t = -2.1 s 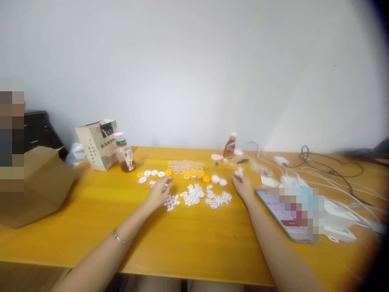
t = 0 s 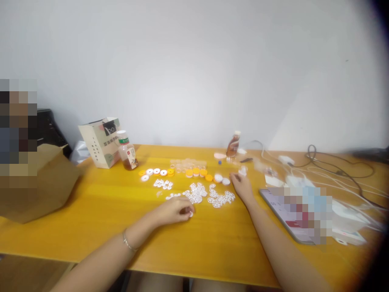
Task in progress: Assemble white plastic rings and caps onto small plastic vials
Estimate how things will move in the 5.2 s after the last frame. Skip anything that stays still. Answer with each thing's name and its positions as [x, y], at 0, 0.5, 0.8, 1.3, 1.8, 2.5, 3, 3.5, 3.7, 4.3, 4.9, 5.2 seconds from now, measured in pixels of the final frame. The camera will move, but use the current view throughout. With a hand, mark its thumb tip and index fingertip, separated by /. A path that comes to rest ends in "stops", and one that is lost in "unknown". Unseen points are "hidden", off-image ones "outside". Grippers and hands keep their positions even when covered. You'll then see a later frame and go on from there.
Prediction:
large white plastic disc: [145, 178] [145, 178] [145, 178] [164, 186] [186, 196] [189, 214] stops
left hand: [189, 214]/[193, 215] [189, 215]/[193, 216] [190, 211]/[193, 208] [144, 178]/[145, 178] [178, 195]/[180, 197] [184, 206]/[185, 207] [166, 196]/[168, 197] [167, 197]/[169, 197] [166, 196]/[168, 197] [158, 190]/[158, 191] [162, 189]/[161, 192] [181, 202]/[181, 203]
right hand: [232, 174]/[229, 175] [231, 174]/[229, 175] [231, 174]/[229, 175] [231, 174]/[228, 175] [231, 174]/[228, 175] [229, 174]/[227, 175] [220, 175]/[218, 177] [192, 225]/[189, 211] [192, 224]/[189, 213] [193, 219]/[190, 212] stops

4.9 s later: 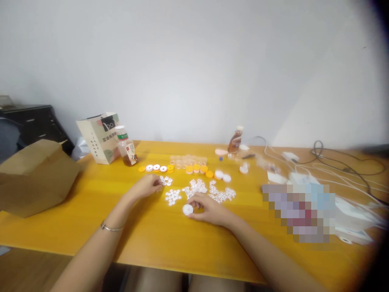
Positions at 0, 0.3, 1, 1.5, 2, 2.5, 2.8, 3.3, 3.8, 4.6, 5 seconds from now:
large white plastic disc: [188, 209] [188, 209] [189, 210] [189, 209] [189, 208] [188, 207] [188, 207] [189, 207] [190, 207] [189, 201] [190, 199]
left hand: [162, 186]/[161, 188] [180, 199]/[181, 200] [188, 209]/[189, 211] [186, 209]/[188, 209] [187, 211]/[188, 208] [188, 211]/[190, 208] [188, 211]/[190, 209] [188, 212]/[191, 211] [190, 211]/[188, 212] [188, 201]/[190, 201] [188, 199]/[190, 198]
right hand: [191, 215]/[189, 208] [192, 215]/[189, 208] [191, 215]/[191, 209] [191, 215]/[189, 208] [191, 212]/[188, 207] [192, 210]/[189, 207] [192, 210]/[189, 208] [192, 211]/[189, 212] [192, 211]/[189, 214] [189, 204]/[189, 198] [189, 203]/[190, 195]

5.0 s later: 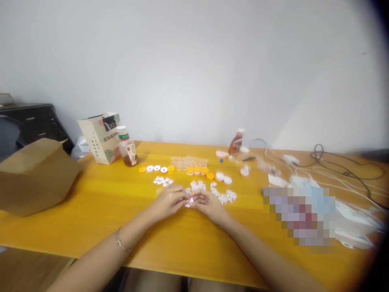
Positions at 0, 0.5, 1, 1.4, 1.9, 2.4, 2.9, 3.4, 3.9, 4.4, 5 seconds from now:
large white plastic disc: [190, 200] [191, 194] [191, 194] [191, 194] [191, 194] [192, 192] [191, 194] [191, 195] [189, 199] stops
left hand: [189, 201]/[191, 200] [177, 195]/[180, 197] [179, 196]/[180, 197] [185, 199]/[188, 198] [185, 198]/[190, 200] [182, 196]/[185, 195] [182, 198]/[182, 200] [180, 193]/[182, 193] [185, 198]/[187, 198] [184, 198]/[189, 198] [184, 202]/[191, 197]
right hand: [190, 204]/[191, 197] [195, 196]/[196, 190] [193, 199]/[194, 191] [192, 199]/[192, 191] [193, 200]/[192, 191] [195, 196]/[196, 189] [194, 197]/[195, 189] [193, 199]/[193, 190] [192, 204]/[190, 194] [192, 204]/[190, 194] [194, 201]/[192, 194]

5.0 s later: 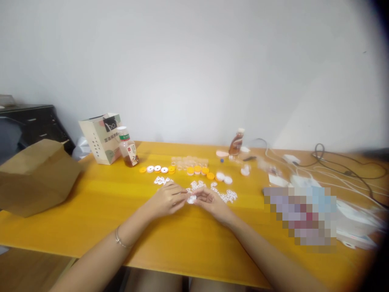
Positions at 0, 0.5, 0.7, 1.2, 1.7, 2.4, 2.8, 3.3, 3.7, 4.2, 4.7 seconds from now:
large white plastic disc: [191, 199] [191, 199] [192, 199] [191, 197] [199, 186] [203, 183] [199, 185] [197, 187] [198, 188] [196, 191] [196, 193]
orange plastic cap: [190, 170] [190, 170] [190, 170] [190, 170] [190, 170] [194, 169] [190, 182] [190, 184] [193, 186] [193, 189] [193, 191]
left hand: [184, 202]/[191, 197] [184, 200]/[192, 196] [184, 200]/[192, 196] [184, 198]/[191, 196] [184, 186]/[187, 181] [191, 172]/[191, 173] [187, 181]/[186, 182] [188, 182]/[190, 178] [195, 191]/[194, 184] [195, 193]/[195, 187] [195, 193]/[195, 189]
right hand: [194, 201]/[193, 194] [195, 201]/[193, 196] [195, 201]/[192, 197] [194, 201]/[192, 190] [202, 190]/[201, 182] [204, 187]/[205, 179] [202, 189]/[202, 181] [198, 191]/[199, 183] [197, 193]/[197, 185] [196, 195]/[196, 186] [197, 197]/[194, 190]

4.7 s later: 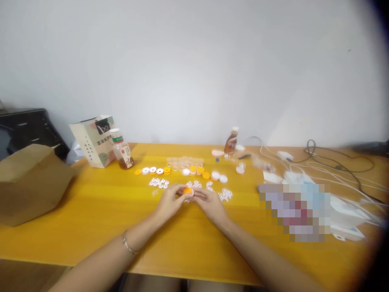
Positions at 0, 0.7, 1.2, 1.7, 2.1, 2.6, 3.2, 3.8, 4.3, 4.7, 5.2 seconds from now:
large white plastic disc: [191, 193] [192, 195] [191, 198] [188, 200] [189, 212] [196, 229] stops
orange plastic cap: [188, 191] [189, 193] [188, 196] [186, 197] [187, 208] [196, 224] stops
left hand: [190, 194]/[190, 189] [191, 198]/[191, 191] [190, 202]/[192, 194] [188, 204]/[194, 193] [188, 215]/[195, 207] [195, 223]/[199, 211] [189, 201]/[191, 198] [188, 201]/[190, 203] [185, 197]/[186, 198] [186, 190]/[185, 191] [185, 189]/[187, 185]
right hand: [191, 197]/[188, 190] [195, 198]/[188, 190] [194, 201]/[187, 193] [193, 201]/[192, 191] [214, 176]/[213, 176] [210, 185]/[206, 186] [211, 180]/[210, 181] [200, 185]/[199, 182] [201, 184]/[201, 182] [199, 185]/[200, 186] [201, 184]/[204, 183]

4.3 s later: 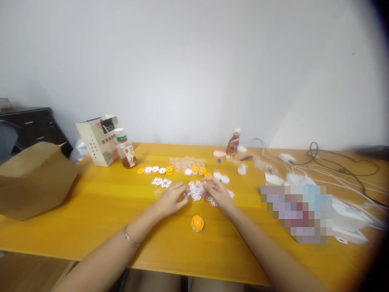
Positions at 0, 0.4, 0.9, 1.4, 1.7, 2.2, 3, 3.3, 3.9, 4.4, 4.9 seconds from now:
small white plastic ring: hidden [187, 189] [188, 186] [187, 187] [187, 187] [191, 189] [192, 189] [192, 189] [192, 189] [193, 189] [197, 187]
small white plastic piece: [202, 183] [201, 185] [200, 185] [197, 187] [197, 187] [196, 190] [194, 191] [194, 191] [194, 191] [194, 190] [198, 188]
left hand: [187, 196]/[189, 197] [188, 189]/[188, 191] [188, 188]/[190, 185] [186, 188]/[190, 184] [187, 188]/[189, 185] [191, 191]/[190, 188] [191, 191]/[193, 187] [190, 190]/[192, 186] [191, 190]/[192, 186] [191, 190]/[192, 187] [189, 192]/[192, 189]
right hand: [203, 183]/[203, 181] [202, 185]/[203, 185] [204, 184]/[206, 183] [202, 184]/[204, 186] [200, 186]/[203, 188] [197, 190]/[195, 195] [195, 191]/[190, 193] [195, 192]/[190, 193] [194, 193]/[190, 193] [195, 191]/[192, 194] [197, 190]/[197, 185]

